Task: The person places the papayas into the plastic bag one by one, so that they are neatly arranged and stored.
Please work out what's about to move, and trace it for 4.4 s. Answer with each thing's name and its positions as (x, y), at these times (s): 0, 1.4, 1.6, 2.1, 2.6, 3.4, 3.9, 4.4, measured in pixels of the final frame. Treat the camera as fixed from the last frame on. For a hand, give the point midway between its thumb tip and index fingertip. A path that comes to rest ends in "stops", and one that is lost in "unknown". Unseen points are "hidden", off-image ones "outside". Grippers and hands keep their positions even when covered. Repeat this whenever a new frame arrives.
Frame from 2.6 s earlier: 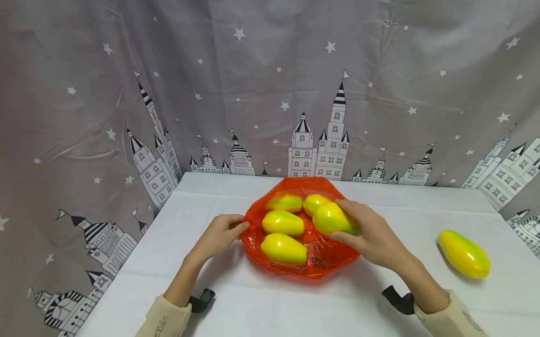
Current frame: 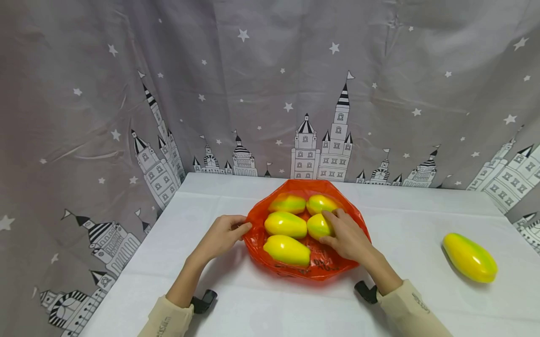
right hand: (310, 225) (309, 225) (309, 224) (313, 228) (326, 230) (369, 246) (392, 251) (417, 252)

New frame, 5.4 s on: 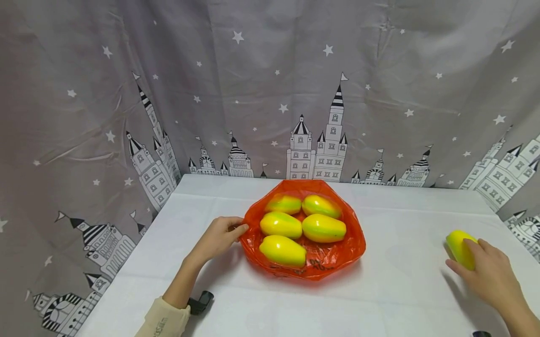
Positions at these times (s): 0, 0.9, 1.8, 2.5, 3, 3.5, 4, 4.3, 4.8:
yellow-green papaya: (464, 251) (469, 253) (470, 253) (470, 254) (469, 254) (457, 253) (440, 247) (429, 244) (408, 244)
right hand: (446, 249) (461, 252) (462, 254) (461, 253) (461, 253) (446, 246) (428, 242) (418, 240) (397, 242)

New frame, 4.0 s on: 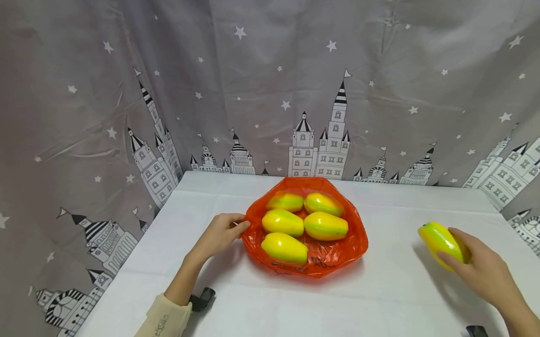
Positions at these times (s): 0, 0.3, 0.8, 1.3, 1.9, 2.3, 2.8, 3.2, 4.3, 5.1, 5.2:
yellow-green papaya: (444, 246) (433, 243) (412, 243) (384, 243) (364, 240) (346, 237) (340, 243) (332, 250) stops
right hand: (431, 240) (421, 239) (400, 241) (372, 240) (349, 238) (336, 236) (329, 240) (323, 247) (321, 253) stops

